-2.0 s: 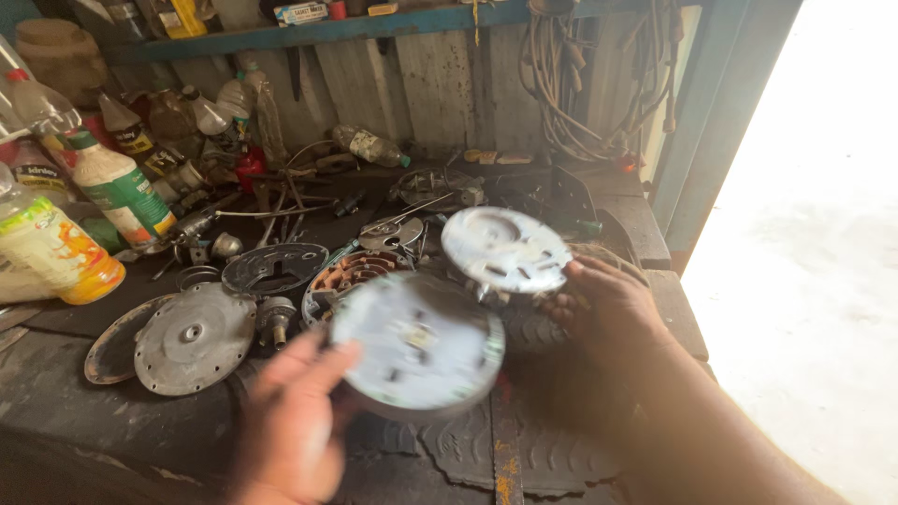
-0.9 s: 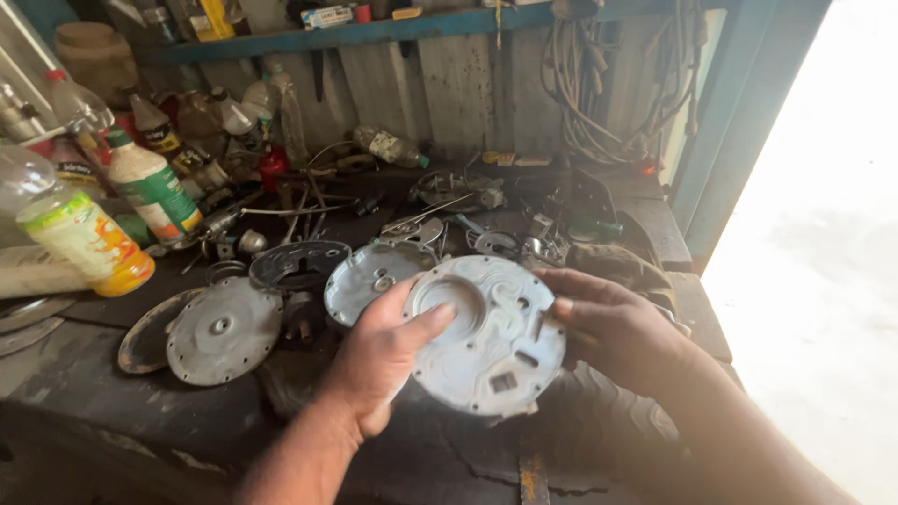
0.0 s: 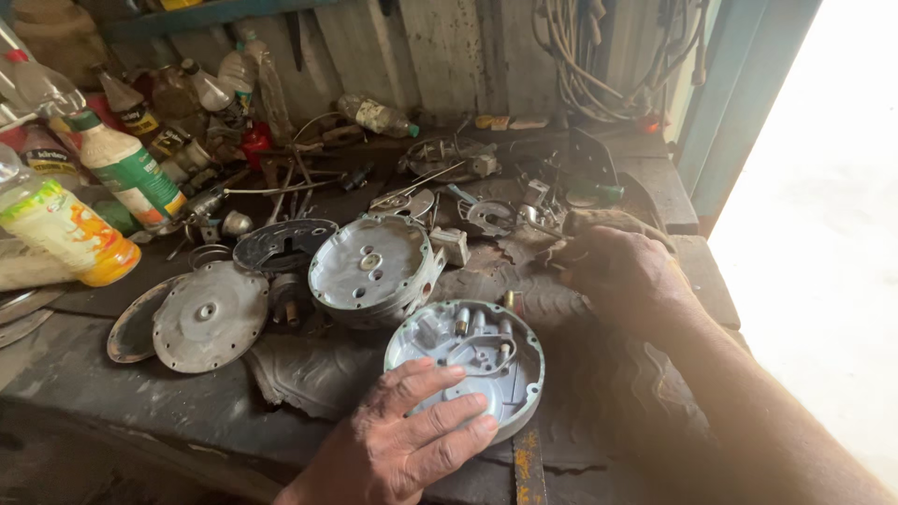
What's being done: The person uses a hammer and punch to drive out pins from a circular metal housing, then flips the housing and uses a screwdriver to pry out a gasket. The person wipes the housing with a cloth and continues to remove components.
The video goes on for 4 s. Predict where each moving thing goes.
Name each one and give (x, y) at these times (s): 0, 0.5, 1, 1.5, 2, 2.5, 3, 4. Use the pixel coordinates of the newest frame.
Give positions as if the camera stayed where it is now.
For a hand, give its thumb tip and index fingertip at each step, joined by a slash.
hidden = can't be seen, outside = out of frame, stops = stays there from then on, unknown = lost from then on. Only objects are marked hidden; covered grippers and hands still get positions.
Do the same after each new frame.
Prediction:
round aluminium cover with brass pipe: (464, 368) (461, 378) (463, 385) (468, 363) (449, 359) (438, 356) (444, 361) (473, 391)
long flat rusty steel blade: (528, 456) (528, 456) (528, 456) (528, 456) (558, 422) (576, 400) (570, 391) (637, 368)
dirty brown cloth rag: (615, 229) (590, 238) (596, 251) stops
left hand: (446, 446)/(487, 426) (421, 461)/(373, 323) (454, 486)/(401, 322) (465, 473)/(408, 320) (393, 360)/(370, 300) (374, 362)/(346, 300) (381, 371)/(358, 302) (420, 339)/(442, 310)
right hand: (571, 278)/(572, 257) (613, 224)/(615, 210) (526, 490)/(547, 401) (529, 480)/(569, 352) (530, 494)/(556, 347) (633, 425)/(613, 377) (610, 431)/(610, 428) (688, 423)/(688, 367)

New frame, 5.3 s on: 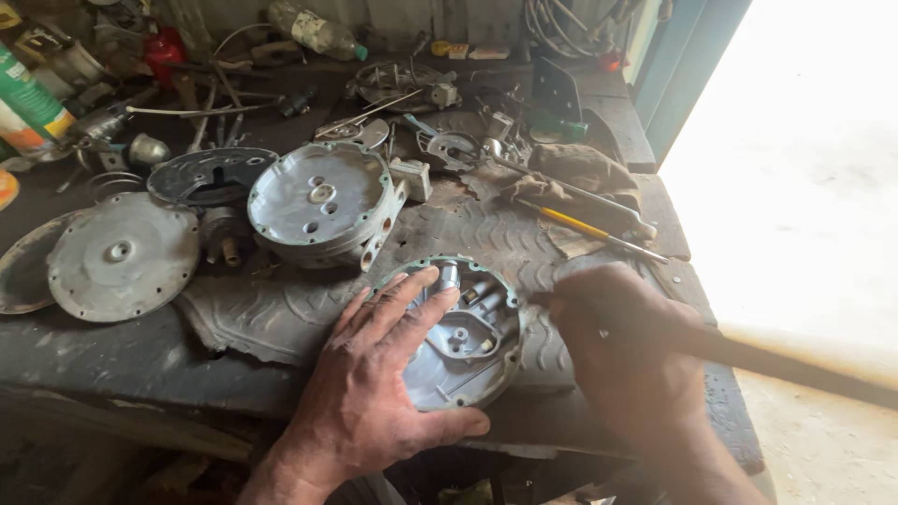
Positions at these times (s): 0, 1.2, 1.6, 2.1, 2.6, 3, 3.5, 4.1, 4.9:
round aluminium cover with brass pipe: (446, 337) (442, 334) (440, 335) (445, 299) (439, 281) stops
long flat rusty steel blade: (730, 351) (744, 314) (747, 300) (708, 244) (718, 196) (704, 211) (678, 208) (735, 247) (698, 255)
left hand: (476, 429)/(448, 292) (478, 418)/(442, 293) (473, 420)/(445, 288) (474, 378)/(450, 268) (465, 347)/(459, 278) (467, 347)/(462, 289) (470, 347)/(465, 289) (472, 356)/(458, 292) (467, 346)/(461, 294)
right hand: (562, 305)/(567, 295) (576, 301)/(577, 289) (582, 286)/(574, 276) (563, 265)/(564, 266) (579, 230)/(571, 226) (559, 245)/(549, 239) (537, 234)/(544, 230) (572, 258)/(563, 256) (553, 262)/(542, 252)

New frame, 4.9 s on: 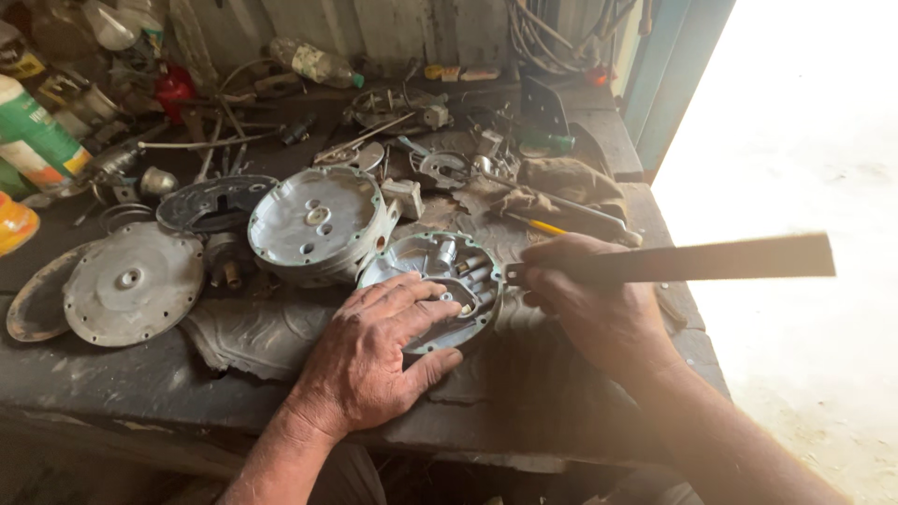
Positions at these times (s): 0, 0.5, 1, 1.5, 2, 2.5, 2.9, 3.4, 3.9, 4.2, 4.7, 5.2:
round aluminium cover with brass pipe: (429, 295) (430, 296) (429, 295) (428, 297) (426, 299) (425, 299) (425, 299) (431, 295) (434, 298) (442, 305) stops
long flat rusty steel blade: (676, 264) (698, 260) (719, 234) (720, 243) (682, 262) (671, 253) (665, 243) (670, 238) (640, 238) (640, 217) (612, 221) (612, 223)
right hand: (538, 275)/(528, 266) (545, 280)/(537, 276) (568, 264)/(562, 251) (568, 255)/(563, 249) (564, 258)/(552, 253) (541, 258)/(548, 251) (526, 267)/(521, 261) (533, 264)/(535, 258) (527, 264)/(530, 258) (533, 254)/(532, 252) (520, 257)/(525, 253) (514, 253)/(513, 245)

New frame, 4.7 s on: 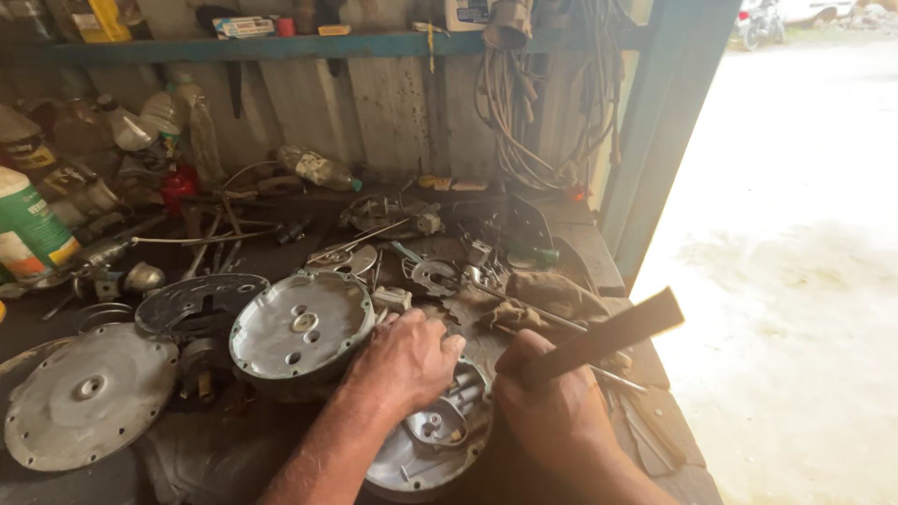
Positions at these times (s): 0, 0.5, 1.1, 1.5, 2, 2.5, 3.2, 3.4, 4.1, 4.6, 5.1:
long flat rusty steel blade: (592, 342) (592, 345) (610, 346) (612, 347) (625, 350) (653, 373) (634, 355) (645, 351) (635, 336) (646, 405) (644, 433)
right hand: (504, 375)/(508, 371) (498, 371)/(497, 362) (499, 373)/(496, 364) (497, 374)/(496, 365) (498, 371)/(501, 364) (532, 343)/(530, 341) (513, 372)/(511, 374) (535, 362)/(528, 359) (515, 369)/(515, 369) (511, 384)/(511, 385) (507, 405)/(502, 412)

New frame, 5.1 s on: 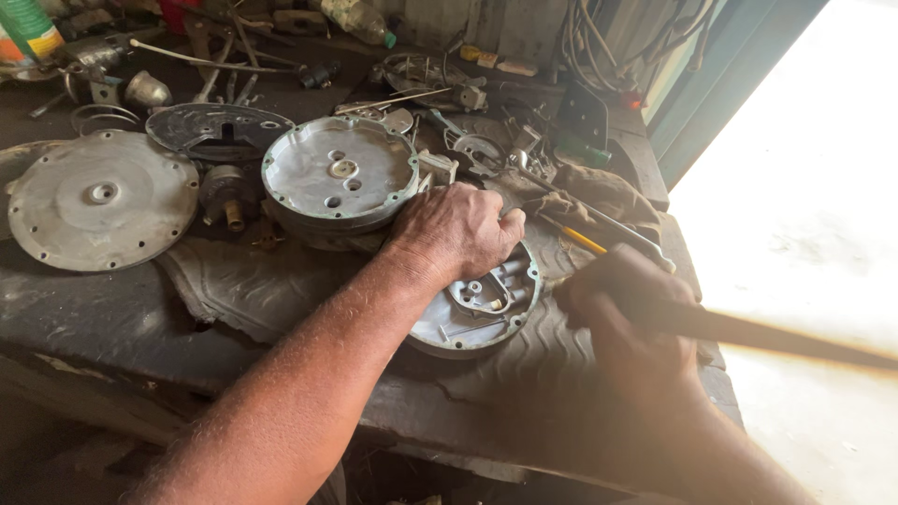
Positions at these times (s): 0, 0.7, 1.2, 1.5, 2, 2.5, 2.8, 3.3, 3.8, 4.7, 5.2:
long flat rusty steel blade: (737, 331) (735, 368) (758, 349) (747, 342) (743, 336) (756, 321) (761, 311) (720, 302) (768, 320) (720, 320) (730, 355)
right hand: (581, 287)/(569, 294) (571, 303)/(567, 296) (567, 296)/(573, 298) (561, 302)/(567, 303) (572, 301)/(570, 300) (577, 278)/(587, 282) (582, 275)/(588, 279) (562, 286)/(566, 287) (577, 267)/(583, 269) (585, 263)/(580, 265) (556, 272)/(559, 273)

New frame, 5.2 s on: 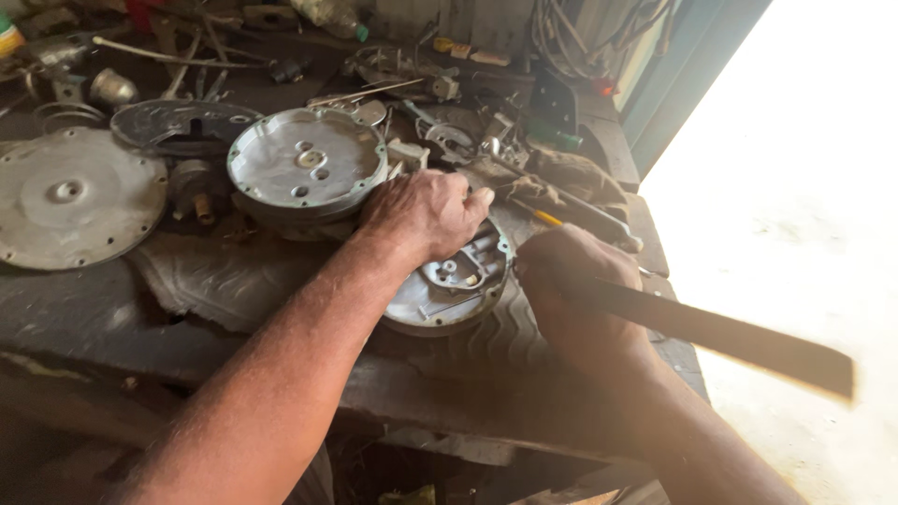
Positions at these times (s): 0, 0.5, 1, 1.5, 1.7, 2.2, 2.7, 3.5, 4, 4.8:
round aluminium cover with brass pipe: (442, 271) (444, 270) (440, 278) (456, 277) (456, 273) (439, 285) (439, 297) (437, 279) (440, 286) (423, 285)
long flat rusty steel blade: (688, 324) (734, 284) hidden hidden hidden hidden (735, 279) (649, 269) (656, 289) hidden
left hand: (485, 194)/(458, 204) (492, 192)/(465, 203) (490, 198)/(463, 205) (502, 197)/(474, 206) (512, 179)/(476, 189) (516, 370)/(481, 327) (492, 213)/(483, 218) (483, 209)/(469, 214) (486, 215)/(471, 220) (420, 117)/(457, 137)
right hand: (524, 254)/(526, 254) (584, 242)/(568, 228) (571, 232)/(555, 222) (634, 250)/(614, 241) (667, 260)/(648, 250) (701, 267)/(682, 261) (572, 262)/(559, 249) (540, 258)/(530, 247) (540, 269)/(532, 253) (587, 241)/(580, 226)

